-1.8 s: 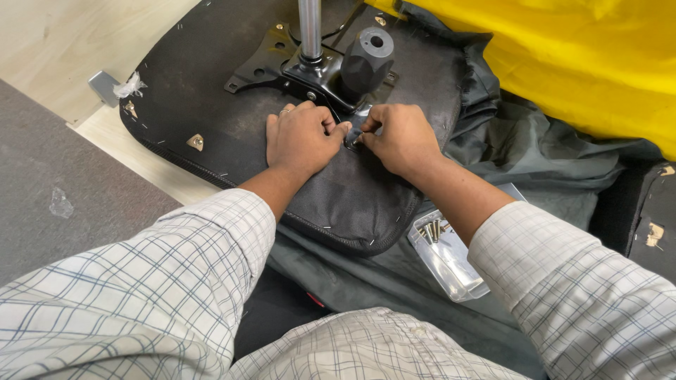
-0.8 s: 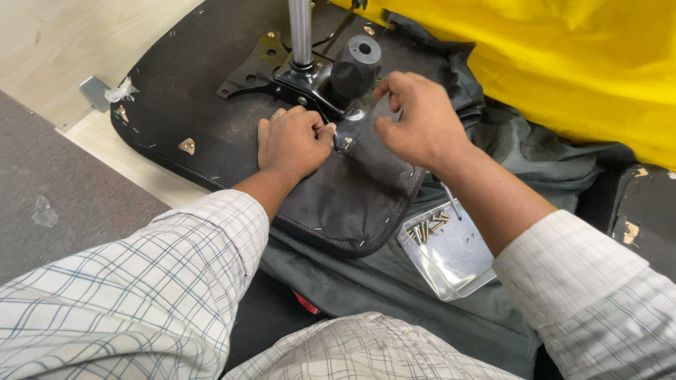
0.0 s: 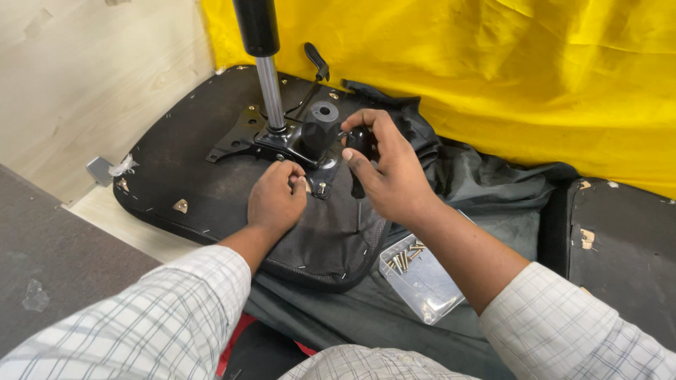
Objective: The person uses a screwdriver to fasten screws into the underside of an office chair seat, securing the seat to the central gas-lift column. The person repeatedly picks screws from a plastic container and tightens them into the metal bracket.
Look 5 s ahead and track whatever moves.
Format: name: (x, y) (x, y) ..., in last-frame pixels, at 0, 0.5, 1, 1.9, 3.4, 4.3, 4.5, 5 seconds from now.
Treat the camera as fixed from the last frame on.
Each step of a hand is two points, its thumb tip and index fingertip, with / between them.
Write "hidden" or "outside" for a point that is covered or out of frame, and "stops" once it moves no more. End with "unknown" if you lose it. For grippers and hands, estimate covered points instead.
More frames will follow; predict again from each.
black-handled screwdriver: (358, 177) (361, 137) (348, 141) (325, 146) (320, 148) (317, 144) stops
left hand: (304, 181)/(303, 178) (327, 195)/(321, 180) (327, 192)/(321, 186) (324, 197)/(318, 186) (327, 199)/(319, 189) (310, 173)/(301, 153) (335, 148)/(314, 125) (326, 144)/(309, 115)
right hand: (347, 156)/(351, 124) (362, 128)/(375, 79) (352, 135)/(365, 91) (319, 125)/(324, 109) (306, 125)/(312, 107) (314, 114)/(324, 105) (307, 121)/(333, 106) (319, 114)/(325, 104)

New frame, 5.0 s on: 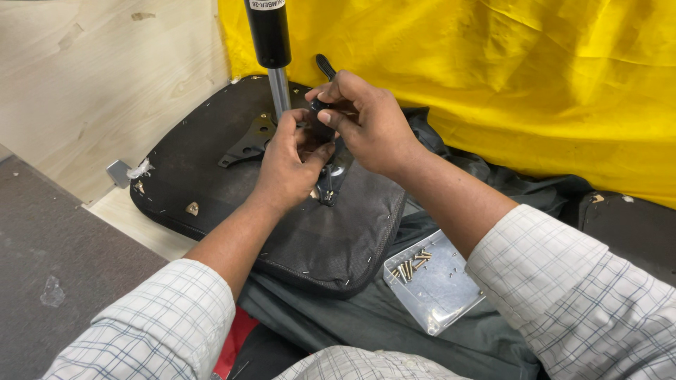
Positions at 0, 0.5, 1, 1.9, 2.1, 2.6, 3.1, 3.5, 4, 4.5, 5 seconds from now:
black-handled screwdriver: (324, 141) (334, 143) (337, 148) (325, 146) (324, 146) (325, 147) (326, 146) (327, 147) (327, 148) (329, 149) (333, 145)
left hand: (332, 146)/(316, 118) (352, 156)/(329, 128) (332, 204)/(324, 184) (328, 198)/(321, 179) (328, 198)/(321, 179) (328, 196)/(320, 182) (330, 199)/(322, 184) (329, 200)/(321, 183) (329, 200)/(323, 183) (316, 203)/(322, 179) (314, 203)/(322, 179)
right hand: (325, 117)/(330, 107) (317, 125)/(343, 96) (334, 128)/(348, 107) (315, 121)/(321, 106) (318, 116)/(325, 105) (329, 114)/(333, 100) (319, 117)/(329, 106) (321, 116)/(331, 100) (319, 120)/(330, 100) (325, 124)/(334, 106) (327, 119)/(344, 102)

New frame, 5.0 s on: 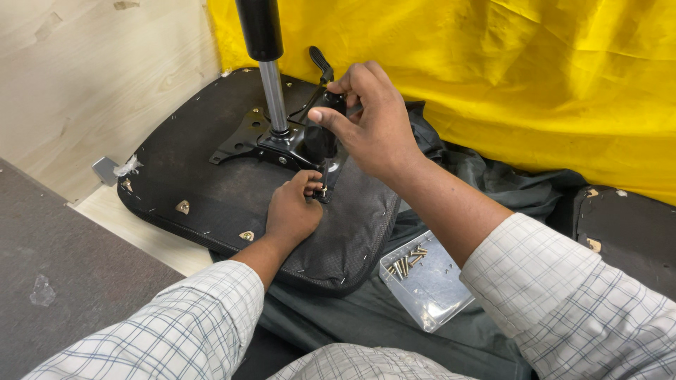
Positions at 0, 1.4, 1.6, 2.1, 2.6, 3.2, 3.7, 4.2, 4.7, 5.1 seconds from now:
left hand: (310, 201)/(318, 177) (322, 199)/(320, 181) (322, 199)/(319, 182) (322, 200)/(321, 182) (324, 200)/(321, 182) (332, 163)/(318, 154) (339, 162)/(319, 138) (332, 150)/(320, 121) (343, 152)/(332, 132) (329, 150)/(327, 133)
right hand: (324, 116)/(341, 99) (322, 114)/(335, 95) (319, 118)/(323, 96) (319, 114)/(337, 98) (321, 113)/(341, 101) (321, 107)/(330, 77) (309, 123)/(331, 113) (322, 118)/(320, 100) (327, 118)/(337, 102) (334, 119)/(342, 104)

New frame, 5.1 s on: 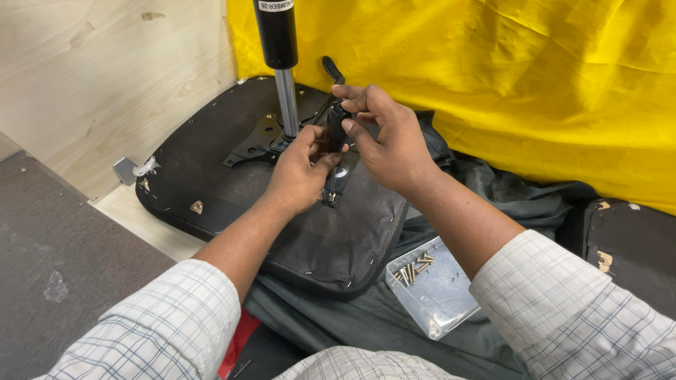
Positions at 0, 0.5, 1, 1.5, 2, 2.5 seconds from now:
left hand: (338, 153)/(336, 137) (337, 152)/(331, 132) (334, 143)/(334, 128) (342, 149)/(318, 110) (341, 149)/(334, 108) (341, 150)/(335, 102)
right hand: (344, 123)/(352, 108) (346, 125)/(345, 99) (347, 124)/(338, 94) (341, 122)/(348, 102) (347, 128)/(340, 103) (342, 127)/(344, 107)

